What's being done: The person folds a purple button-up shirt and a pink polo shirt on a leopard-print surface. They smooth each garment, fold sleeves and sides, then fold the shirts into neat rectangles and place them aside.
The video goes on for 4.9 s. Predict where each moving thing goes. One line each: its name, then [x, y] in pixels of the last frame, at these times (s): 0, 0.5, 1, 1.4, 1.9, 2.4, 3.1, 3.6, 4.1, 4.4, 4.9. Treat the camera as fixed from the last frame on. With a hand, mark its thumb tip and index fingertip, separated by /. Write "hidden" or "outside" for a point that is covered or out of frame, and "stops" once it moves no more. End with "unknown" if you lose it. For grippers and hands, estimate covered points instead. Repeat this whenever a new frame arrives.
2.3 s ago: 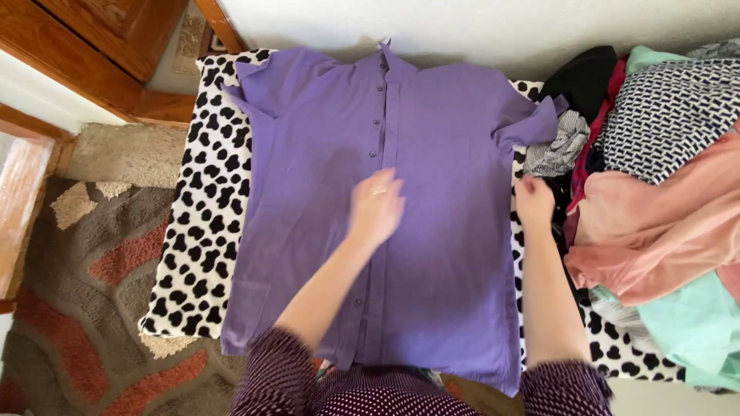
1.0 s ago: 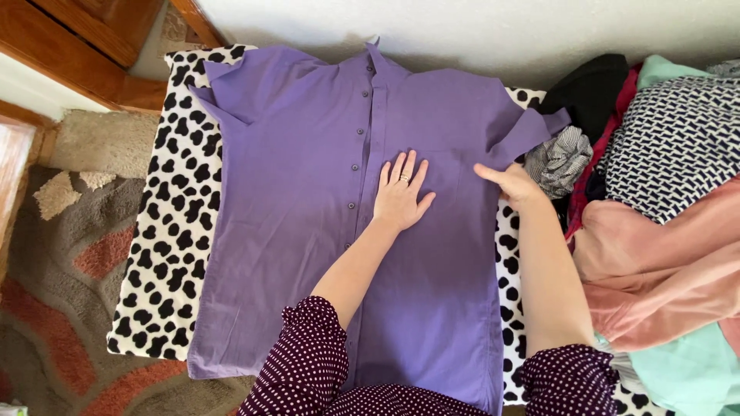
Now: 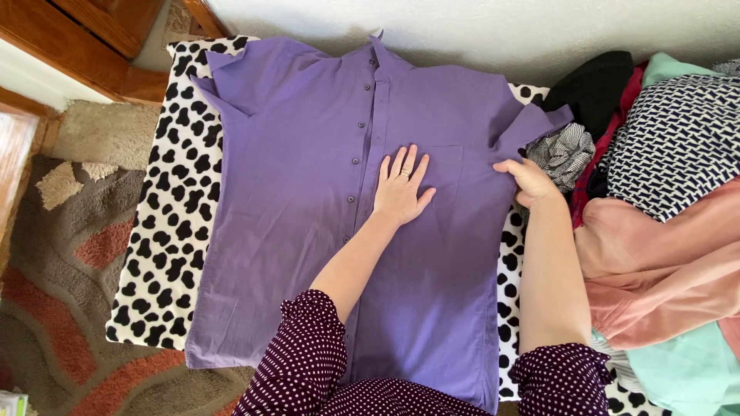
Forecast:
purple button-up shirt: [356, 210] [356, 210] [355, 211] [356, 214] [356, 214] [356, 214] [358, 230] [389, 226] [397, 211] [407, 199] [421, 208]
left hand: [433, 192]/[427, 157] [434, 192]/[428, 157] [433, 192]/[427, 157] [432, 192]/[424, 157] [427, 188]/[424, 158] [372, 287]/[374, 266] [211, 347]/[211, 345] [364, 342]/[362, 323] [341, 370]/[349, 351] [386, 371]/[389, 362] [473, 389]/[485, 375]
right hand: [490, 167]/[493, 156] [483, 166]/[495, 158] [490, 155]/[498, 157] [493, 170]/[498, 161] [452, 206]/[486, 185] [470, 333]/[503, 322] [492, 368]/[508, 354] [304, 263]/[328, 243] [308, 168]/[290, 143] [305, 133]/[298, 130] [492, 88]/[488, 102]

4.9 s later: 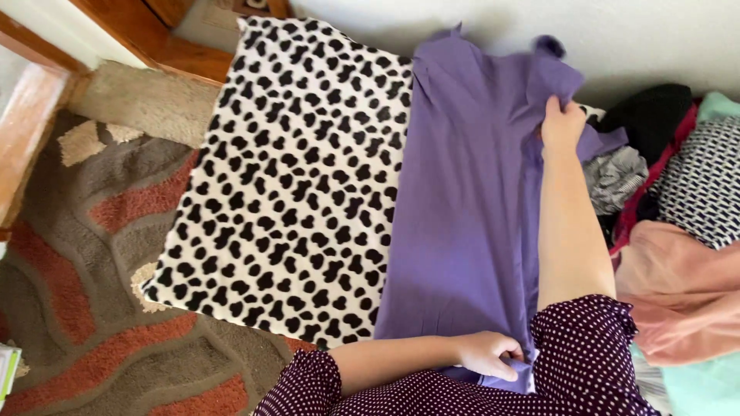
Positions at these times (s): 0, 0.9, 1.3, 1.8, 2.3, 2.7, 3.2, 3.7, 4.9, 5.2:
purple button-up shirt: [468, 202] [489, 218] [489, 218] [489, 218] [488, 227] [481, 234] [470, 247] hidden [427, 214] [430, 201]
left hand: [513, 376]/[521, 366] [528, 347]/[529, 348] [453, 273]/[445, 241] [445, 279]/[432, 245] [407, 322]/[387, 294] [392, 340]/[401, 317] [379, 230]/[369, 193] unknown
right hand: [554, 95]/[546, 109] [581, 153]/[624, 141] [455, 243]/[473, 208] [494, 267]/[534, 254] [500, 365]/[539, 354] [528, 361]/[525, 345] [621, 270]/[621, 263] unknown

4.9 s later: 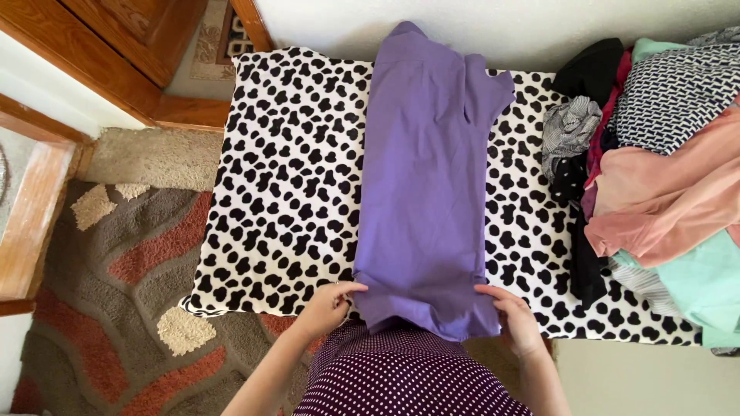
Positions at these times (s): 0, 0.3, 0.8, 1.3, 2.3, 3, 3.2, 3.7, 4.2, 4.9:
purple button-up shirt: [425, 185] [426, 175] [428, 143] [426, 154] [427, 177] [429, 175] [426, 166] [425, 175] [426, 170] [423, 169]
left hand: [347, 301]/[367, 289] [363, 275]/[367, 265] [385, 192]/[369, 196] [373, 232]/[365, 233] [413, 223]/[401, 194] [420, 95]/[425, 69] [404, 101]/[410, 75] [384, 104]/[390, 95] [392, 93]/[391, 76] [388, 84]/[385, 81]
right hand: [494, 300]/[477, 289] [481, 281]/[473, 269] [477, 198]/[478, 201] [488, 247]/[486, 245] [436, 230]/[447, 200] [480, 131]/[487, 116] [442, 171]/[435, 164] [483, 128]/[496, 120] [529, 172]/[540, 154] [498, 171]/[483, 156]

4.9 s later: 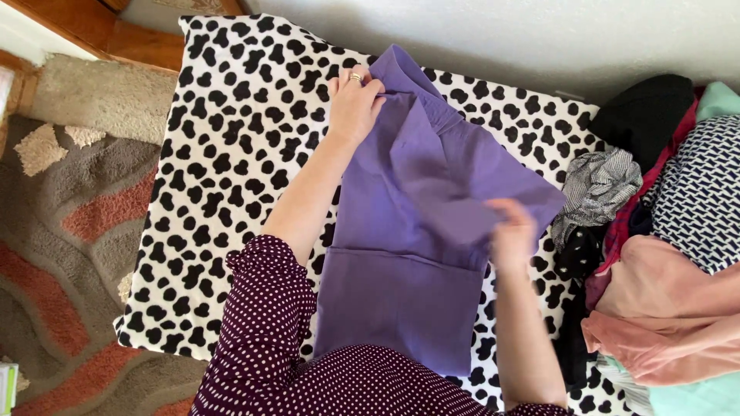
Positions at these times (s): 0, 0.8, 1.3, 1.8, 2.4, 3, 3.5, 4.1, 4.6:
left hand: [383, 98]/[379, 94] [387, 88]/[379, 90] [373, 117]/[357, 126] [396, 139]/[391, 130] [479, 232]/[487, 210] [432, 168]/[433, 153] [409, 160]/[415, 140] [394, 183]/[392, 155] [331, 330]/[319, 314]
right hand: [499, 231]/[485, 208] [541, 222]/[550, 228] [542, 231]/[570, 227] [531, 229]/[544, 245] [539, 202]/[548, 201] [436, 201]/[447, 168] [445, 186]/[454, 161] [409, 212]/[438, 180] [461, 350]/[475, 341]

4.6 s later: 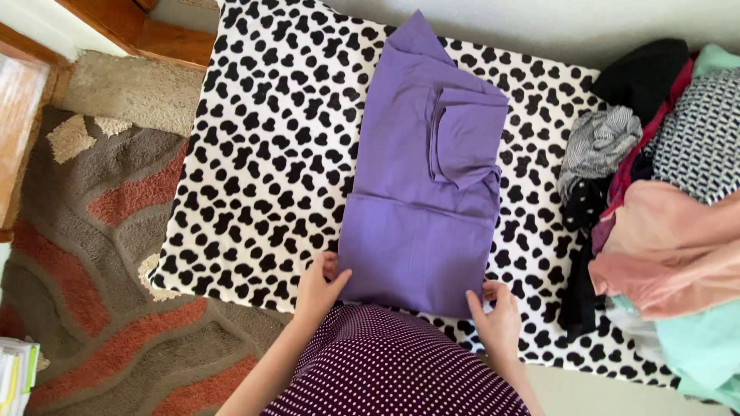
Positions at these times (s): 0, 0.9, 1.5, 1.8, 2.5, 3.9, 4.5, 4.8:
purple button-up shirt: [424, 179] [426, 218] [446, 154] [438, 148] stops
left hand: [349, 271]/[338, 258] [354, 310]/[353, 299] [385, 86]/[375, 81] [384, 75]/[367, 75] [362, 195]/[356, 192] [354, 196]/[350, 194] [420, 163]/[404, 129] [402, 137]/[382, 107]
right hand: [470, 293]/[484, 287] [510, 319]/[507, 320] [536, 124]/[531, 124] [513, 117]/[511, 118] [479, 223]/[486, 222] [489, 226]/[497, 227] [425, 186]/[449, 157] [417, 185]/[450, 160]

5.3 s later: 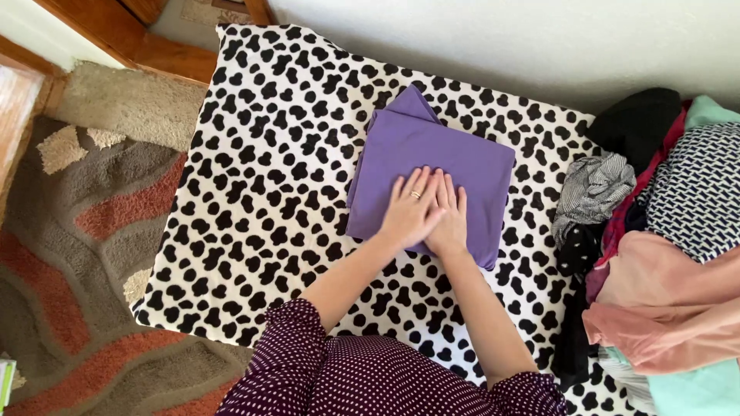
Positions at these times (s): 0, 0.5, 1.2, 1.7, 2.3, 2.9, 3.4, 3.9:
purple button-up shirt: [431, 185] [431, 185] [429, 187] [391, 206] [259, 150] [293, 66] [288, 79] [287, 81]
left hand: [445, 212]/[440, 176] [417, 154]/[405, 122] [392, 178]/[370, 164] [335, 213]/[327, 192] [187, 134]/[185, 110] [234, 51]/[225, 36] [218, 67]/[211, 81] [274, 60]/[259, 26]
right hand: [416, 210]/[427, 178] [450, 172]/[482, 151] [470, 199]/[486, 200] [443, 231]/[451, 211] [330, 152]/[329, 139] [339, 72]/[353, 66] [330, 95]/[354, 91] [289, 85]/[300, 47]

